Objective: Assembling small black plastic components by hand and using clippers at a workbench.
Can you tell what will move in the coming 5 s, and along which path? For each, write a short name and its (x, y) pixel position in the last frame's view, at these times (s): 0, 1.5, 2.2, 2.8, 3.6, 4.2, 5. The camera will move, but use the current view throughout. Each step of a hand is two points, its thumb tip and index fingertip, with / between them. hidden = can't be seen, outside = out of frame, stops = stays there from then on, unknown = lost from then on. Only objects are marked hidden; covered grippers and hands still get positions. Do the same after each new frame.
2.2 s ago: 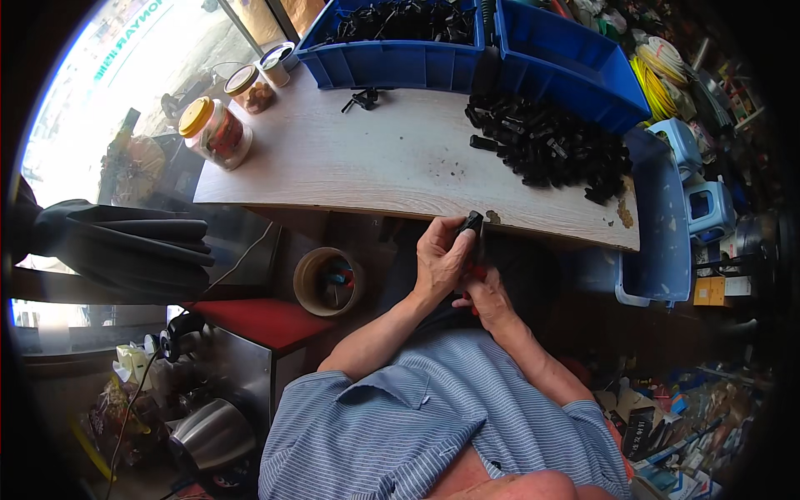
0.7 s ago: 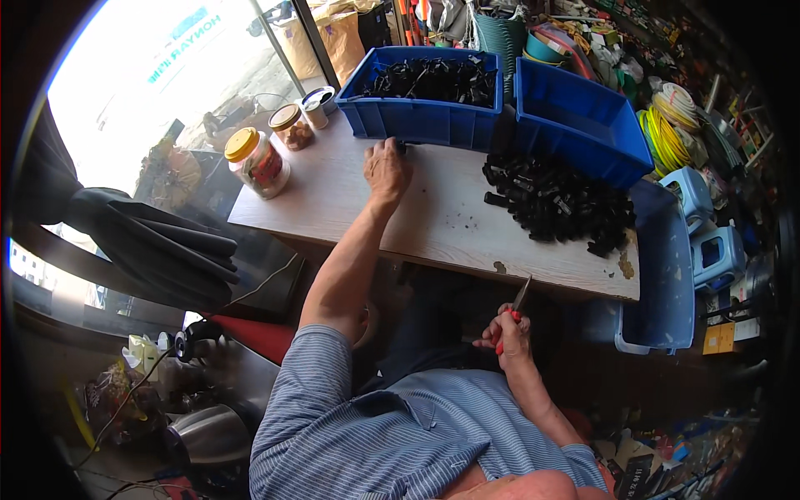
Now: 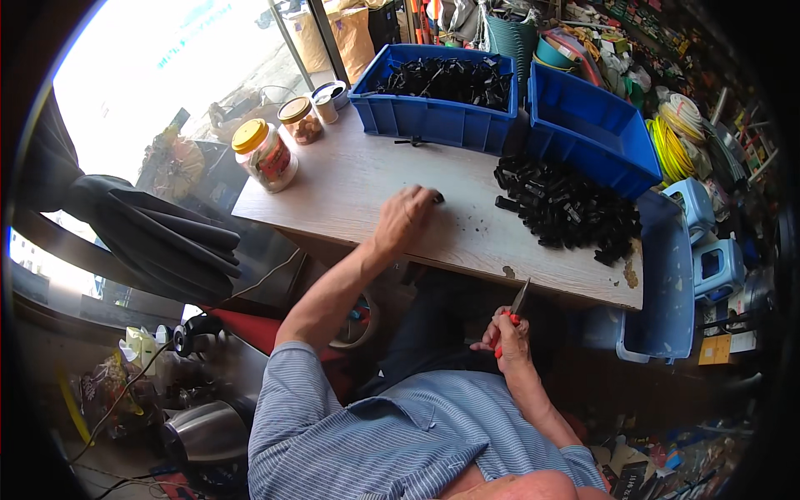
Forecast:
red-handled pliers: (512, 316) (500, 314) (501, 319) (510, 309) (501, 307) (488, 314) (488, 318)
small black plastic part: (436, 197) hidden hidden (479, 315) (474, 276) (484, 273) (486, 277)
left hand: (428, 207)/(433, 192) (475, 307)/(487, 309) (484, 311)/(481, 322) (476, 326)/(484, 299) (472, 283)/(471, 275) (481, 282)/(479, 274) (484, 284)/(482, 278)
right hand: (497, 313)/(495, 315) (482, 317)/(486, 317) (482, 319)/(487, 323) (496, 304)/(497, 309) (486, 314)/(484, 314) (468, 320)/(470, 308) (471, 327)/(466, 319)

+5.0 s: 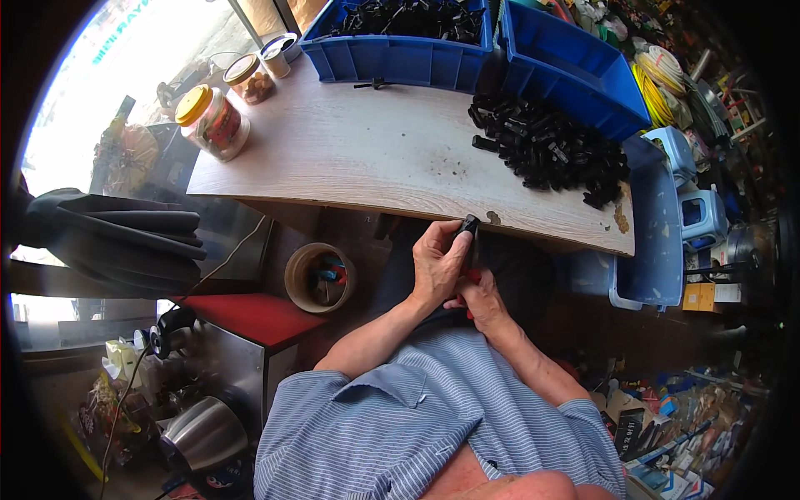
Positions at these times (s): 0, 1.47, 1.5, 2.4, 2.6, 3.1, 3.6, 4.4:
red-handled pliers: (474, 269) (508, 265) (506, 264) (507, 259) (502, 265) (504, 260) (504, 258) (495, 262)
small black plastic part: (376, 84) hidden hidden hidden (487, 261) stops
left hand: (468, 232)/(465, 226) (400, 79)/(386, 58) (390, 81)/(379, 62) (470, 265)/(480, 229) (474, 278)/(484, 246) (473, 266)/(468, 238) (476, 245)/(479, 234) (474, 259)/(477, 263)
right hand: (457, 280)/(450, 271) (493, 267)/(490, 264) (491, 267)/(489, 264) (488, 260)/(484, 256) (483, 267)/(481, 263) (483, 263)/(486, 266) (485, 263)/(488, 255) (480, 267)/(483, 273)

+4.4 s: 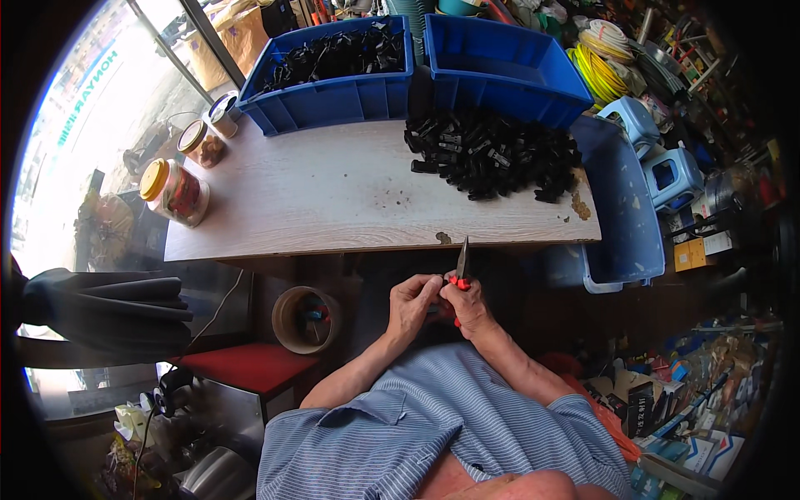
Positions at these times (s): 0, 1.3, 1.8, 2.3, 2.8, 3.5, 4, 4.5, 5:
red-handled pliers: (459, 279) (465, 271) (452, 281) (444, 285) (447, 287) (479, 269) (475, 276) (472, 283) (473, 284)
small black plastic part: (441, 287) (441, 288) (424, 255) (428, 246) (432, 248) (515, 114) hidden hidden hidden
left hand: (437, 280)/(442, 283) (442, 298)/(439, 279) (423, 265)/(419, 255) (426, 256)/(421, 248) (430, 258)/(426, 251) (513, 140)/(499, 109) (485, 250)/(474, 244) (422, 270)/(415, 248) (439, 257)/(428, 230)
right hand: (445, 287)/(449, 292) (444, 271)/(446, 276) (437, 291)/(436, 290) (426, 297)/(422, 281) (427, 296)/(422, 291) (462, 276)/(462, 272) (453, 270)/(448, 275) (459, 291)/(460, 294) (461, 291)/(460, 292)

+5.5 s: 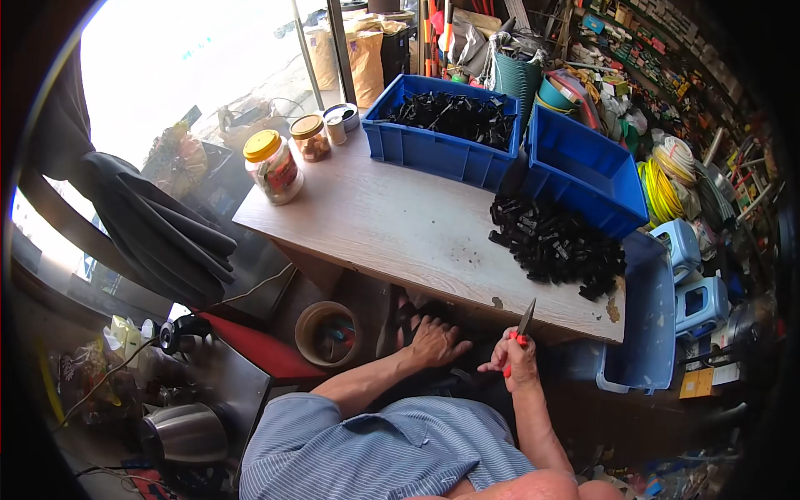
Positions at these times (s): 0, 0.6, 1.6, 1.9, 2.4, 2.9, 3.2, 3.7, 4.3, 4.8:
red-handled pliers: (519, 335) (531, 272) (534, 273) (533, 273) (533, 274) (536, 273) stops
left hand: (468, 345)/(451, 333) (447, 250)/(443, 233) (439, 131)/(432, 103) (439, 131)/(437, 101) (434, 134)/(428, 107) (435, 124)/(428, 99) (436, 123)/(430, 99) (435, 128)/(430, 103) (435, 128)/(429, 103) (438, 116)/(436, 94)
right hand: (506, 338)/(504, 339) (516, 279)/(515, 276) (522, 278)/(517, 275) (521, 278)/(517, 276) (520, 278)/(515, 277) (525, 278)/(520, 276) stops

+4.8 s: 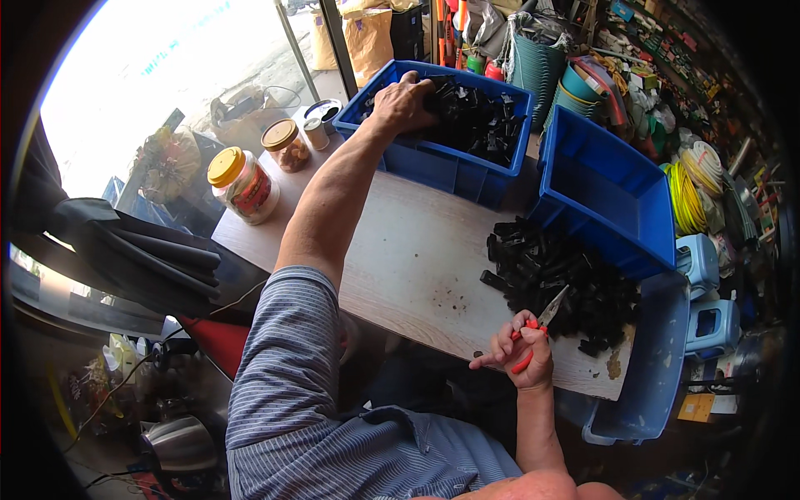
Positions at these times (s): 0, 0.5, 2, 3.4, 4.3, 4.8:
handful of black plastic parts: (434, 99) (437, 98) (419, 67) (386, 202) stops
small black plastic part: hidden hidden hidden (439, 231) (458, 237) (474, 288)
left hand: (435, 117)/(434, 88) (437, 114)/(436, 89) (433, 80)/(415, 50) (412, 255)/(418, 239) (451, 258)/(461, 239) (469, 294)/(469, 285)

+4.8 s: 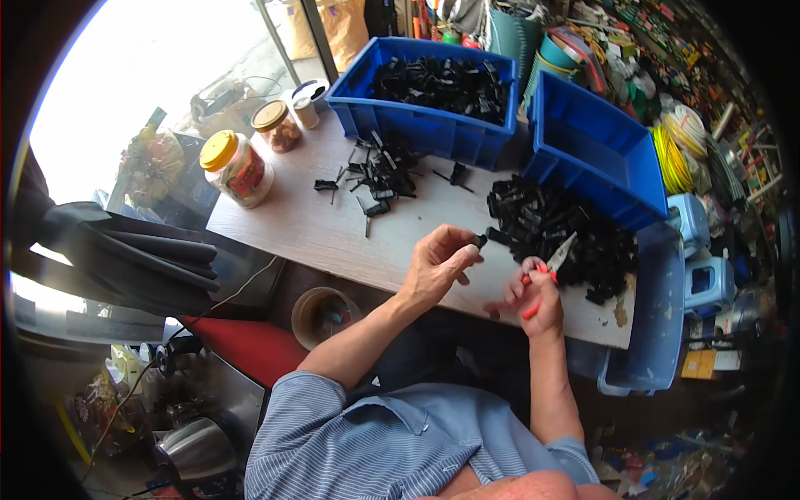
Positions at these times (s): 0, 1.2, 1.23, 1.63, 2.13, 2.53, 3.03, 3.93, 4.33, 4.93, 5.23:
red-handled pliers: (548, 271) (508, 308) (508, 309) (496, 318) (493, 328) (502, 316) (496, 324) (477, 331) (474, 333) (487, 333) (506, 335)
small black plastic part: (480, 241) (487, 314) (486, 316) (469, 324) (468, 335) (466, 326) (464, 337) (472, 295) (477, 296) (498, 293) (580, 223)
left hand: (475, 249)/(474, 241) (475, 308)/(488, 302) (474, 310)/(486, 302) (468, 312)/(467, 319) (468, 319)/(467, 327) (458, 341)/(472, 310) (467, 346)/(469, 326) (468, 301)/(467, 290) (472, 304)/(471, 293) (493, 297)/(490, 287) (566, 226)/(562, 196)
right hand: (534, 272)/(527, 270) (491, 318)/(488, 311) (489, 320)/(486, 314) (475, 324)/(475, 326) (473, 326)/(477, 333) (485, 310)/(481, 313) (480, 318)/(475, 324) (459, 339)/(458, 323) (458, 341)/(457, 325) (471, 337)/(468, 334) (493, 331)/(490, 336)

